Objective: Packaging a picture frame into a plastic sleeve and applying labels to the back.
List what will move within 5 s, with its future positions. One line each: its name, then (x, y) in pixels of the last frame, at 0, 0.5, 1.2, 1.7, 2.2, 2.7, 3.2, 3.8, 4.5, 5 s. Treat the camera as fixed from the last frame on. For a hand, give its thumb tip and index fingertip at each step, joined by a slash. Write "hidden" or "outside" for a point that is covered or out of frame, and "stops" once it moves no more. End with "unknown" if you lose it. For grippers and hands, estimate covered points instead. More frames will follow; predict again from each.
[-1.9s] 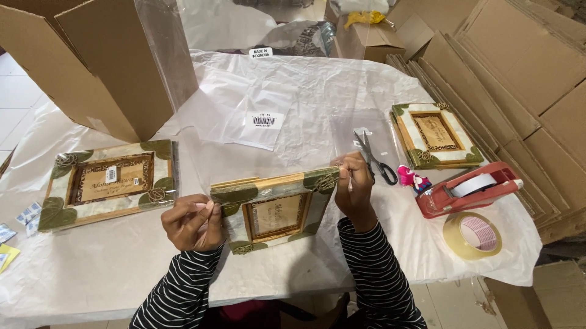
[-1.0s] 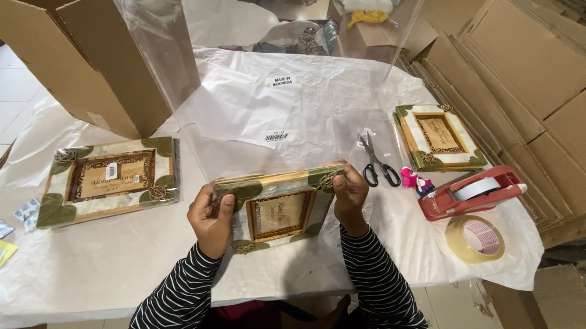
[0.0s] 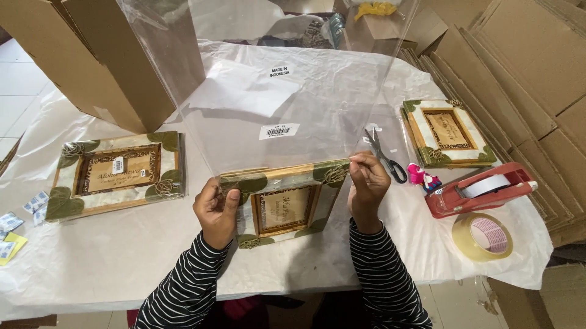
clear plastic sleeve with barcode label: (280, 99) (277, 97) (278, 98) (280, 97) (281, 97) (286, 98) (290, 102) (282, 102) (285, 110) (281, 107)
left hand: (234, 185)/(237, 182) (233, 184)/(236, 187) (237, 185)/(237, 188) (237, 181)/(229, 201) (234, 186)/(237, 184) (211, 193)/(227, 176) (218, 196)/(228, 185) (212, 201)/(223, 177) (224, 199)/(232, 184) (223, 199)/(229, 182)
right hand: (352, 163)/(353, 163) (345, 171)/(348, 167) (347, 173)/(362, 193) (347, 172)/(361, 199) (344, 174)/(358, 199) (339, 176)/(353, 198) (347, 174)/(334, 173) (349, 170)/(343, 167) (348, 181)/(345, 179) (340, 178)/(340, 180)

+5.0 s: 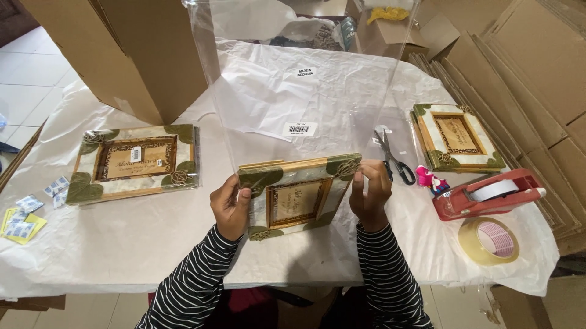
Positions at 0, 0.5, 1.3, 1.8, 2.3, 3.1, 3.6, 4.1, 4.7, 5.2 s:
picture frame with green leaf corners: (297, 200) (296, 200) (299, 203) (302, 203) (301, 204) (298, 212) (302, 216) (301, 213) stops
clear plastic sleeve with barcode label: (302, 102) (298, 101) (302, 110) (304, 113) (298, 118) (294, 130) (298, 138) (293, 134) (296, 136) (299, 128)
left hand: (243, 188)/(249, 173) (245, 187)/(250, 173) (248, 194)/(253, 180) (257, 199)/(254, 176) (257, 200)/(259, 172) (249, 207)/(255, 182) (249, 209)/(258, 187) (252, 211)/(258, 189) (249, 211)/(255, 189) (252, 209)/(255, 184)
right hand: (356, 173)/(356, 175) (356, 170)/(357, 172) (358, 177)/(357, 178) (368, 178)/(365, 164) (361, 177)/(354, 160) (365, 182)/(336, 173) (381, 200)/(323, 183) (379, 196)/(327, 170) (380, 190)/(335, 170) (369, 184)/(345, 167)

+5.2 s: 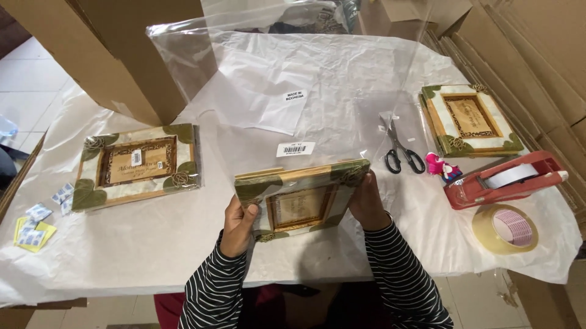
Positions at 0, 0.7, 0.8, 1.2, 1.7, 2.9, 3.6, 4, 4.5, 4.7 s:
clear plastic sleeve with barcode label: (295, 119) (288, 114) (288, 117) (278, 122) (275, 122) (272, 123) (284, 133) (290, 140) (299, 149) (306, 155)
left hand: (252, 205)/(254, 179) (244, 202)/(243, 170) (240, 198)/(244, 170) (242, 200)/(245, 177) (246, 200)/(247, 178) (245, 206)/(242, 181) (248, 208)/(251, 188) (251, 207)/(257, 189) (255, 209)/(258, 215) (254, 213)/(254, 222)
right hand: (370, 173)/(346, 156) (362, 174)/(355, 191) (364, 176)/(354, 191) (367, 181)/(347, 183) (365, 183)/(359, 178) (364, 184)/(358, 182) (362, 192)/(359, 192) (358, 193)/(351, 198) (354, 197)/(346, 200) (361, 198)/(353, 196)

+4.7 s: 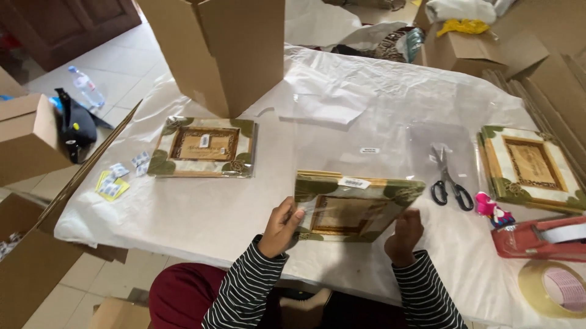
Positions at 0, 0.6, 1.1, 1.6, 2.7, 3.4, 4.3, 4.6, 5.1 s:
picture frame with green leaf corners: (353, 207) (347, 208) (344, 207) (344, 211) (344, 211) (345, 209) (342, 211) (342, 214) (344, 206)
clear plastic sleeve with barcode label: (361, 164) (352, 165) (344, 170) (348, 173) (350, 178) (352, 182) (343, 183) (343, 190) (342, 176)
left hand: (303, 207)/(301, 216) (296, 200)/(302, 188) (289, 205)/(296, 196) (292, 206)/(299, 199) (292, 209)/(300, 207) (301, 208)/(307, 211) (292, 215)/(298, 217) (291, 218)/(297, 220) (299, 209)/(304, 194)
right hand: (407, 219)/(397, 216) (409, 214)/(395, 216) (405, 216)/(389, 210) (404, 221)/(391, 222) (398, 227)/(391, 223) (398, 222)/(394, 224) (393, 224)/(387, 229) (389, 227)/(389, 228) (406, 231)/(396, 213)

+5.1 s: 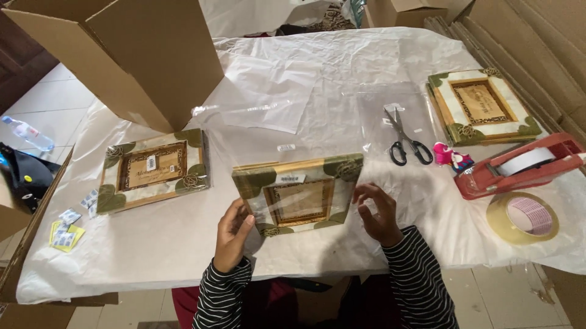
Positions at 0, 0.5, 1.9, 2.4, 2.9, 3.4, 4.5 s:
clear plastic sleeve with barcode label: (289, 167) (289, 168) (288, 170) (284, 164) (289, 163) (302, 160) (295, 161)
left hand: (253, 213)/(256, 196) (250, 198)/(255, 192) (263, 205)/(261, 200) (262, 202)/(263, 211) (257, 196)/(261, 185) (260, 194)/(277, 194) (260, 201)/(282, 192)
right hand: (362, 207)/(352, 190) (345, 184)/(343, 184) (340, 197)/(337, 174) (333, 198)/(326, 181) (333, 201)/(323, 201) (341, 199)/(325, 202) (335, 195)/(326, 191)

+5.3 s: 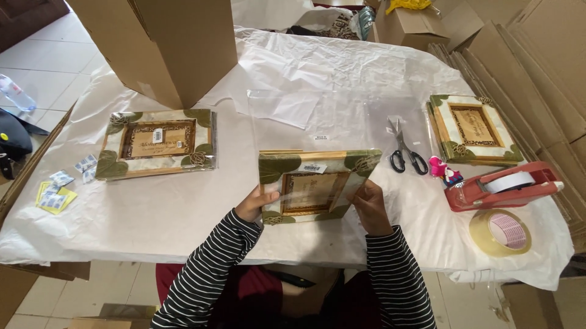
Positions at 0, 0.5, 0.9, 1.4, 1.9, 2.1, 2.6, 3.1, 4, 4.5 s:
picture frame with green leaf corners: (313, 187) (316, 191) (318, 194) (318, 193) (320, 190) (317, 181) (277, 175) (276, 179) (272, 186) (266, 187)
clear plastic sleeve with barcode label: (316, 159) (319, 164) (321, 172) (322, 171) (320, 163) (311, 148) (257, 151) (256, 159) (250, 165) (243, 167)
left hand: (286, 192)/(291, 168) (284, 198)/(286, 167) (288, 206)/(292, 173) (286, 208)/(290, 175) (288, 196)/(287, 174) (300, 182)/(283, 169) (266, 202)/(256, 182) (252, 203)/(241, 183) (245, 208)/(237, 189) (239, 207)/(232, 190)
right hand: (341, 193)/(344, 184) (348, 195)/(344, 186) (352, 199)/(344, 185) (350, 201)/(343, 186) (354, 200)/(345, 184) (350, 195)/(352, 187) (280, 223)/(287, 206) (276, 215)/(280, 203) (275, 201)/(268, 199) (266, 204)/(265, 203)

